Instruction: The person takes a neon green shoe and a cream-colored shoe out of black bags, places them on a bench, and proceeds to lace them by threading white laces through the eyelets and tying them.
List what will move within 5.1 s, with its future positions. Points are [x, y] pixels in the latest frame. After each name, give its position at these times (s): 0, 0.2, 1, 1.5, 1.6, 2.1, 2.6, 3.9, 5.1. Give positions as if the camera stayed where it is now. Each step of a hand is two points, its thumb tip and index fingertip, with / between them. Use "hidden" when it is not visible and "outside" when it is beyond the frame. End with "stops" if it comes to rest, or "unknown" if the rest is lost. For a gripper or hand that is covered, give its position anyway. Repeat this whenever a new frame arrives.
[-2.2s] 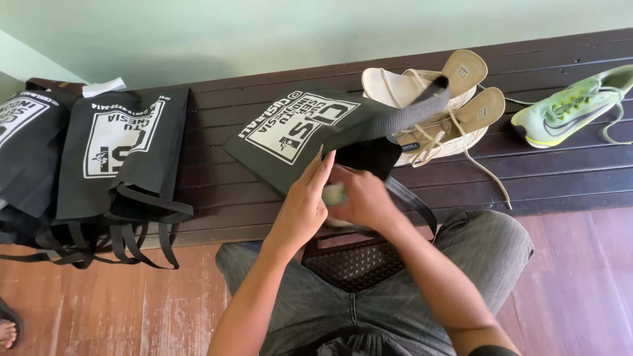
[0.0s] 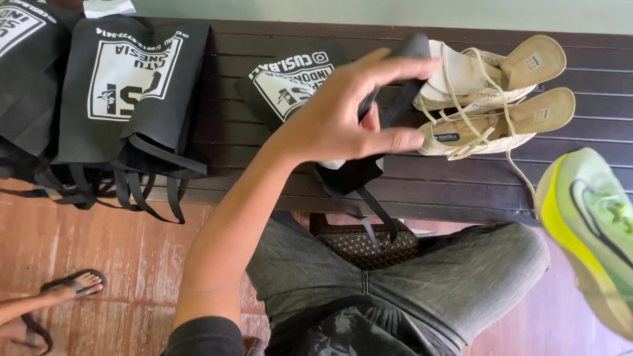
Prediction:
neon green running shoe: hidden hidden [395, 175] [404, 202] [405, 211] [407, 208] [413, 212] [420, 213] [412, 216]
black CUSI tote bag: [302, 104] [303, 99] [309, 100] [314, 122] stops
left hand: [418, 145]/[435, 75] [421, 137]/[439, 53] [401, 167]/[414, 105] [414, 225]/[412, 225] [400, 220]/[397, 220] [393, 230]/[390, 218] [384, 250]/[369, 257] [365, 236]/[356, 217] [361, 211]/[358, 191]

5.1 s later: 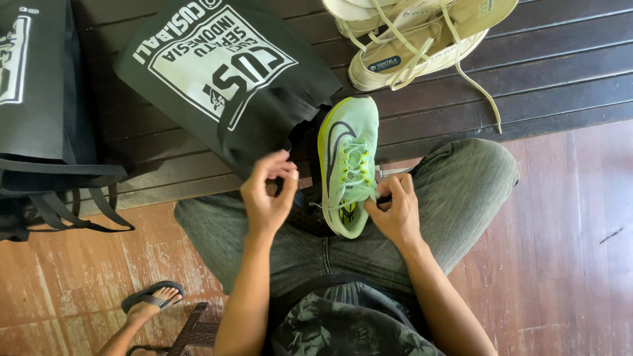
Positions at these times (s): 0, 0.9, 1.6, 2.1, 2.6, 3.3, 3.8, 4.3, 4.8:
left hand: [297, 172]/[285, 150] [344, 202]/[334, 178] [338, 202]/[346, 170] [344, 202]/[353, 163] [344, 206]/[347, 170] [299, 139]/[291, 124] [346, 176]/[336, 161] [344, 175]/[344, 166] [347, 173]/[340, 172]
right hand: [373, 200]/[380, 189] [393, 210]/[393, 211] [412, 182]/[394, 177] [377, 174]/[363, 171] [379, 183]/[359, 172] [373, 185]/[359, 180] [377, 183]/[360, 169] [373, 184]/[367, 168] [377, 182]/[379, 168]

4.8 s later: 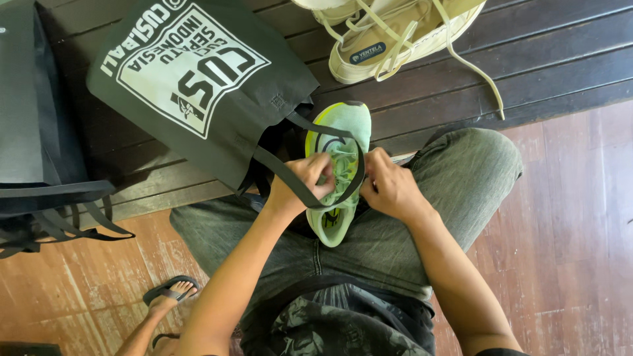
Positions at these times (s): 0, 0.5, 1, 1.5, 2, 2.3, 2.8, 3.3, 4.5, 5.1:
neon green running shoe: [338, 172] [337, 173] [338, 172] [334, 174] [328, 176] [328, 174] [325, 177] [322, 175] [326, 177] [327, 175]
left hand: [333, 177]/[325, 177] [329, 175]/[327, 174] [327, 179]/[323, 174] [310, 180]/[322, 177] [302, 177]/[317, 182] [305, 177]/[317, 177] [279, 191]/[293, 164] [324, 236]/[325, 227] [316, 210]/[313, 211] [314, 212]/[312, 212]
right hand: [367, 184]/[367, 170] [370, 171]/[367, 171] [356, 169]/[357, 167] [351, 169]/[352, 166] [349, 163]/[349, 175] [350, 169]/[345, 172] [356, 215]/[359, 212] [418, 239]/[412, 242] [329, 215]/[334, 230] [328, 213]/[333, 229]

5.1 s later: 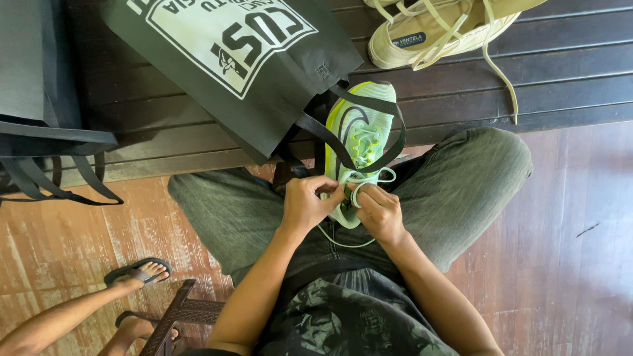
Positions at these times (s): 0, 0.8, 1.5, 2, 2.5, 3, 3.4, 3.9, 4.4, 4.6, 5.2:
left hand: [344, 188]/[340, 189] [342, 180]/[342, 181] [173, 196]/[181, 196] [161, 212]/[167, 207] [114, 241]/[95, 236] [303, 202]/[303, 208] [369, 207]/[346, 220] [254, 274]/[259, 269] [352, 234]/[347, 229] [368, 189]/[364, 180] [364, 191]/[357, 200]
right hand: [354, 192]/[357, 208] [354, 185]/[359, 202] [359, 187]/[373, 198] [369, 180]/[362, 187] [362, 192]/[373, 179] [365, 201]/[383, 191] [371, 198]/[383, 188] [377, 197]/[383, 190] [375, 191]/[378, 190] stops

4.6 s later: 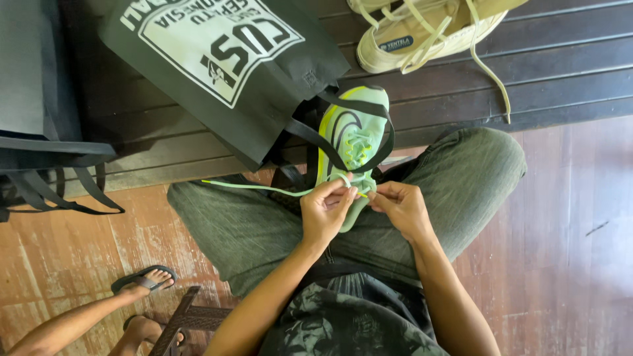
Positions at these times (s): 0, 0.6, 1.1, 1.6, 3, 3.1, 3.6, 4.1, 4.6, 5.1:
left hand: [359, 189]/[354, 180] [356, 191]/[348, 200] [358, 190]/[350, 199] [363, 192]/[353, 201] [366, 207]/[354, 195] [365, 207]/[356, 197] [357, 201]/[347, 199] [357, 194]/[357, 187] [359, 193]/[361, 192] [360, 194]/[361, 192]
right hand: [368, 193]/[369, 188] [368, 189]/[369, 188] [365, 191]/[367, 188] [366, 193]/[370, 188] [441, 190]/[438, 193] [477, 193]/[472, 197] [550, 206]/[543, 211] [570, 209]/[565, 215] [386, 203]/[391, 193] [375, 190]/[373, 184]

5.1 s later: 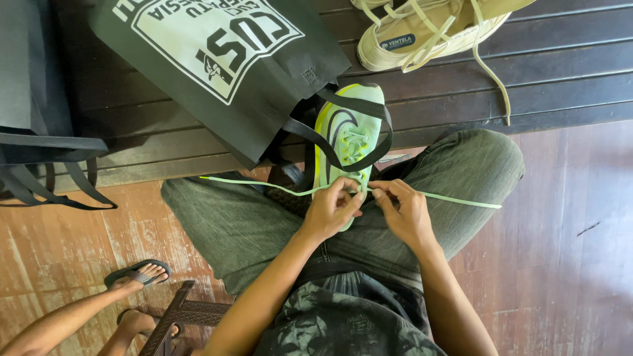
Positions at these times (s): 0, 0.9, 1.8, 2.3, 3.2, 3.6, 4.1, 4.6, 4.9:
left hand: [358, 197]/[359, 196] [361, 203]/[354, 193] [328, 188]/[329, 195] [333, 176]/[330, 181] [391, 325]/[368, 325] [365, 262]/[355, 234] [356, 261]/[344, 228] [339, 231]/[340, 225] [341, 219]/[339, 214]
right hand: [373, 193]/[371, 187] [389, 196]/[387, 201] [349, 192]/[353, 183] [359, 191]/[366, 178] [367, 309]/[341, 276] [401, 265]/[393, 274] [340, 210]/[340, 204] [355, 220]/[353, 218] [363, 207]/[348, 200]

